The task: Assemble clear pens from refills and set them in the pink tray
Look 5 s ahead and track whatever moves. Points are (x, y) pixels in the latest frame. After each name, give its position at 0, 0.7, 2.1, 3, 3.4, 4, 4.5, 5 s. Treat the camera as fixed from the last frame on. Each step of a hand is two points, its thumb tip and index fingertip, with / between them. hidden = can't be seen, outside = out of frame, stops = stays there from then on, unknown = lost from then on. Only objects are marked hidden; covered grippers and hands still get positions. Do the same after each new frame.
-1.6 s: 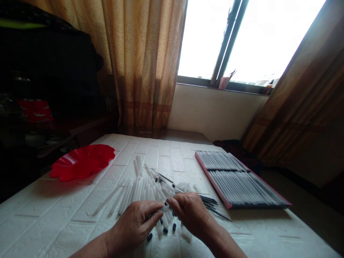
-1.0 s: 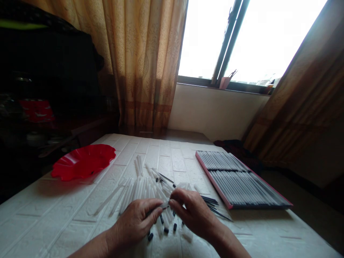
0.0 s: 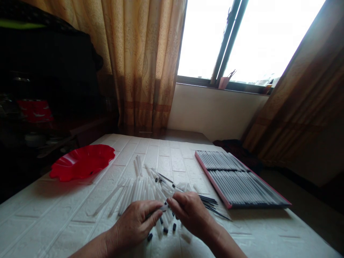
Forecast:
clear pen: (159, 209) (159, 208) (158, 209) (157, 190) (147, 199) (159, 212) (158, 212) (161, 214)
translucent pen cap: hidden hidden hidden (187, 236) (192, 231) (177, 212) (178, 211) (169, 213)
left hand: (162, 211)/(165, 218) (161, 209)/(166, 214) (161, 212)/(166, 210) (148, 181)/(150, 182) (157, 189)/(155, 200) (164, 216)/(167, 220) (161, 217)/(168, 219) (161, 219)/(164, 224)
right hand: (168, 199)/(178, 215) (170, 200)/(174, 211) (169, 202)/(181, 215) (169, 201)/(176, 219) (193, 232)/(191, 232) (184, 218)/(181, 218) (182, 216)/(179, 216) (173, 216)/(170, 220)

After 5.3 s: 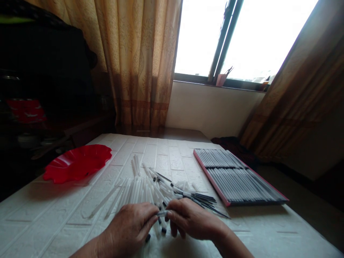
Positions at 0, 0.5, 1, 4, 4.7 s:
clear pen: (160, 214) (160, 214) (164, 202) (247, 179) hidden
left hand: (159, 217)/(159, 225) (157, 217)/(156, 228) (156, 209)/(161, 205) (155, 205)/(155, 205) (138, 182)/(138, 187)
right hand: (166, 215)/(171, 229) (163, 217)/(168, 231) (173, 202)/(179, 212) (234, 170)/(234, 167) (166, 192)/(167, 196)

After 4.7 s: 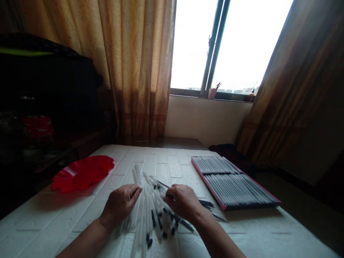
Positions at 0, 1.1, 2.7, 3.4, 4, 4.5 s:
clear pen: (138, 193) (159, 206) (165, 215) (163, 213) (166, 218) (168, 221)
black ink refill: (180, 221) (180, 221) (193, 221) hidden hidden hidden
small black end plug: (173, 231) (173, 231) (173, 231) (178, 236) (181, 219) (180, 220)
left hand: (140, 188)/(140, 194) (157, 210)/(159, 207) (159, 215)/(161, 215) (160, 214)/(162, 217) (160, 220)/(163, 224) (160, 223)/(164, 226)
right hand: (166, 198)/(167, 202) (175, 204)/(173, 203) (216, 225)/(213, 231) (188, 239)/(179, 238) (184, 222)/(181, 224) (183, 222)/(179, 222)

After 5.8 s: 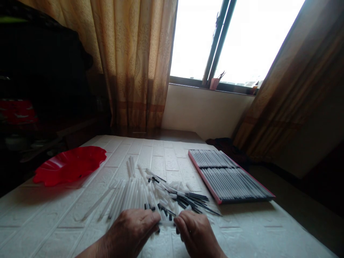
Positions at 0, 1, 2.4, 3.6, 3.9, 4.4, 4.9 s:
clear pen: (164, 223) (162, 217) (161, 209) (146, 205) (149, 205) (151, 208) (155, 211)
translucent pen cap: hidden hidden hidden hidden (175, 195) (172, 201) (166, 210)
left hand: (157, 224)/(160, 226) (155, 219)/(159, 220) (151, 208)/(152, 203) (154, 205)/(155, 216) (152, 208)/(158, 210) (151, 210)/(157, 208) (154, 216)/(160, 215)
right hand: (177, 217)/(178, 233) (179, 219)/(175, 220) (180, 214)/(181, 227) (180, 195)/(176, 197) (178, 199)/(175, 202) (172, 205)/(170, 203) (167, 215)/(164, 215)

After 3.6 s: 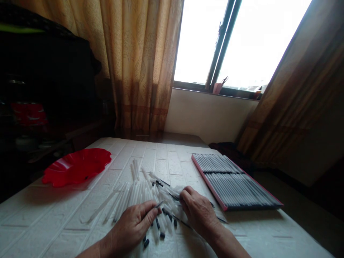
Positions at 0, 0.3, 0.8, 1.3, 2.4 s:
clear pen: (152, 210) (154, 210) (156, 213) (161, 217) (161, 222)
translucent pen cap: hidden (179, 201) (178, 207) (171, 215) (165, 220)
left hand: (160, 210)/(160, 221) (157, 212)/(163, 215) (157, 215)/(162, 213) (159, 221)/(165, 221) (157, 225)/(156, 235)
right hand: (184, 200)/(181, 203) (183, 205)/(179, 207) (177, 211)/(175, 208) (172, 220)/(169, 220) (166, 217)/(161, 226)

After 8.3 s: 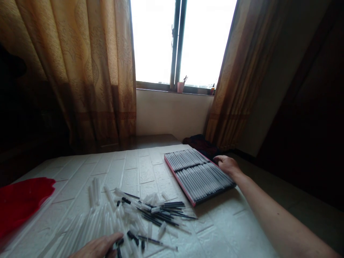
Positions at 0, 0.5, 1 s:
right hand: (211, 161)/(211, 159) (218, 170)/(217, 169) (154, 198)/(144, 199)

